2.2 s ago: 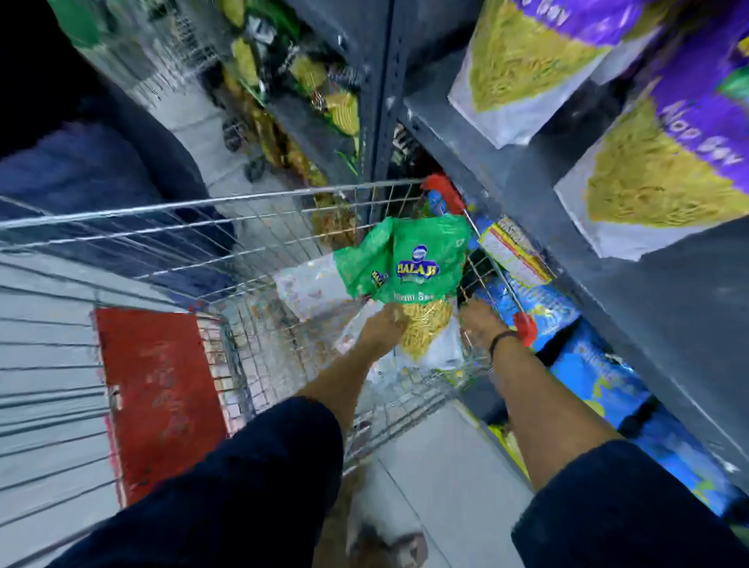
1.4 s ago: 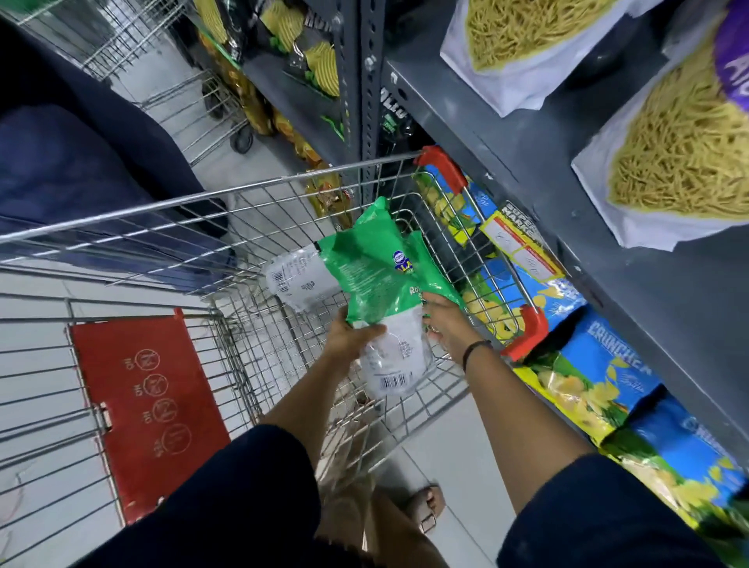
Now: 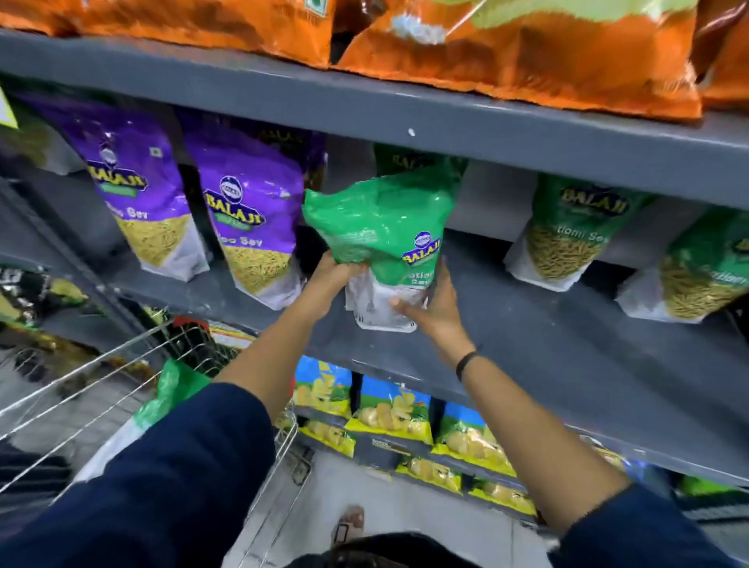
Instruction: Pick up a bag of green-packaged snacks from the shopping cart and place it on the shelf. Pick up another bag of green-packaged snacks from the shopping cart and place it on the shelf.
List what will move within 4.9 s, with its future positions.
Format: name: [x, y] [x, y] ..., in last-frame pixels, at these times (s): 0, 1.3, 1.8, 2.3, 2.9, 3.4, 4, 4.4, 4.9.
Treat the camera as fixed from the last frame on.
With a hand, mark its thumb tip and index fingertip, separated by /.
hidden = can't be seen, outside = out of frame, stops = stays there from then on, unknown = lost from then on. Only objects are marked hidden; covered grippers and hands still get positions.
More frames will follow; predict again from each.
green Balaji Ratlami Sev bag: [390, 246] [412, 237] stops
green Balaji Ratlami Sev bag: [219, 415] [219, 415] [219, 415] [218, 433] [167, 412] [264, 389] [575, 273] [567, 281] [567, 305]
left hand: [369, 274]/[365, 256] [322, 287]/[331, 284] [155, 449]/[169, 447] [195, 448]/[191, 460] [145, 455]/[142, 460] [249, 454]/[224, 431] [547, 305]/[514, 289] [515, 249]/[533, 259] [510, 263]/[504, 276]
right hand: [390, 303]/[430, 270] [452, 295]/[435, 301] [234, 378]/[223, 381] [235, 409]/[231, 415] [190, 390]/[191, 394] [322, 365]/[324, 371] [668, 240]/[670, 239] [666, 308]/[655, 311] [625, 328]/[601, 335]

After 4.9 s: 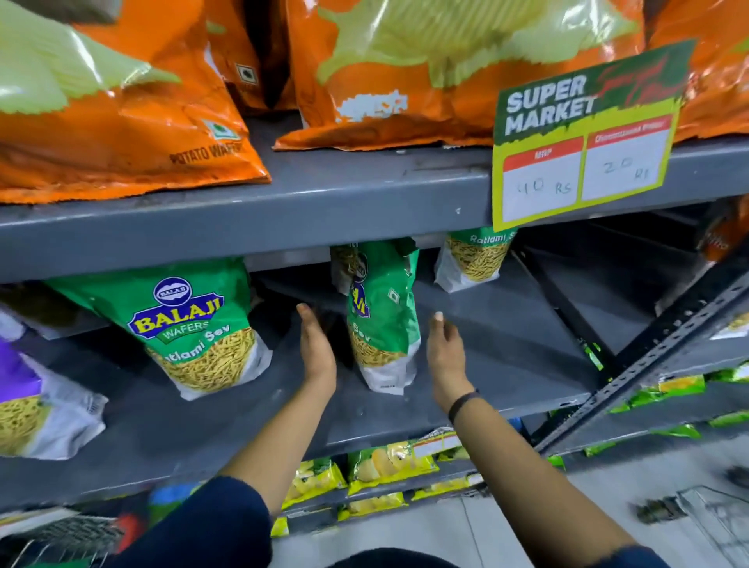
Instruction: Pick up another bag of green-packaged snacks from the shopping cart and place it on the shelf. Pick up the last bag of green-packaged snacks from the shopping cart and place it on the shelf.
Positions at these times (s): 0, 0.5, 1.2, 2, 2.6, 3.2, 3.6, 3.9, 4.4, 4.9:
green Balaji Ratlami Sev bag: [382, 314] [381, 294] stops
green Balaji Ratlami Sev bag: outside outside outside outside outside [230, 521] [521, 354] [527, 286] [520, 285] [542, 278]
left hand: [309, 299]/[324, 305] [364, 334]/[363, 332] outside/[15, 551] outside outside outside [477, 398]/[449, 414] [501, 322]/[483, 333] [460, 299]/[466, 295] [514, 298]/[508, 293]
right hand: [429, 318]/[419, 328] [429, 272]/[403, 290] [181, 464]/[168, 470] outside outside outside/[298, 524] [532, 413]/[549, 378] [541, 328]/[555, 301] [556, 325]/[551, 316] [583, 306]/[565, 303]

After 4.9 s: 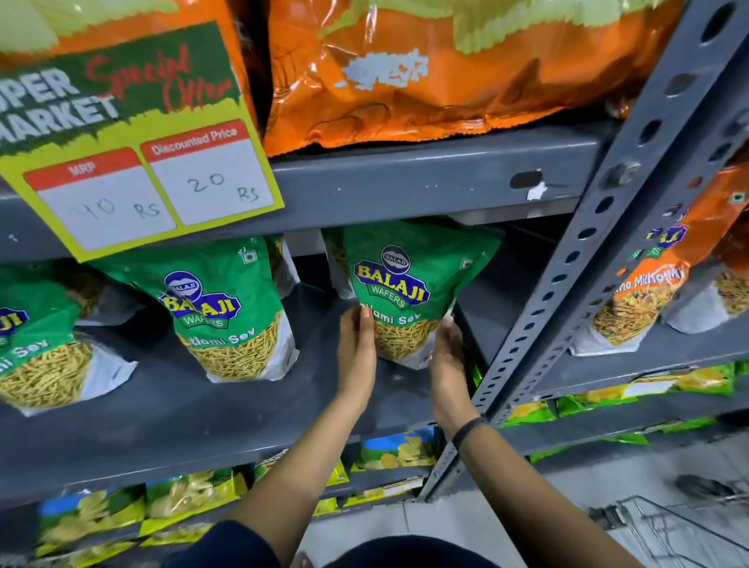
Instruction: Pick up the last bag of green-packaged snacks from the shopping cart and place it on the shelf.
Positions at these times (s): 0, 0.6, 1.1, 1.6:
left hand: [367, 312]/[371, 305] [365, 342]/[360, 331] [183, 346]/[188, 347] [163, 341]/[213, 339]
right hand: [444, 321]/[440, 315] [437, 313]/[428, 310] [317, 346]/[307, 359] [269, 345]/[288, 336]

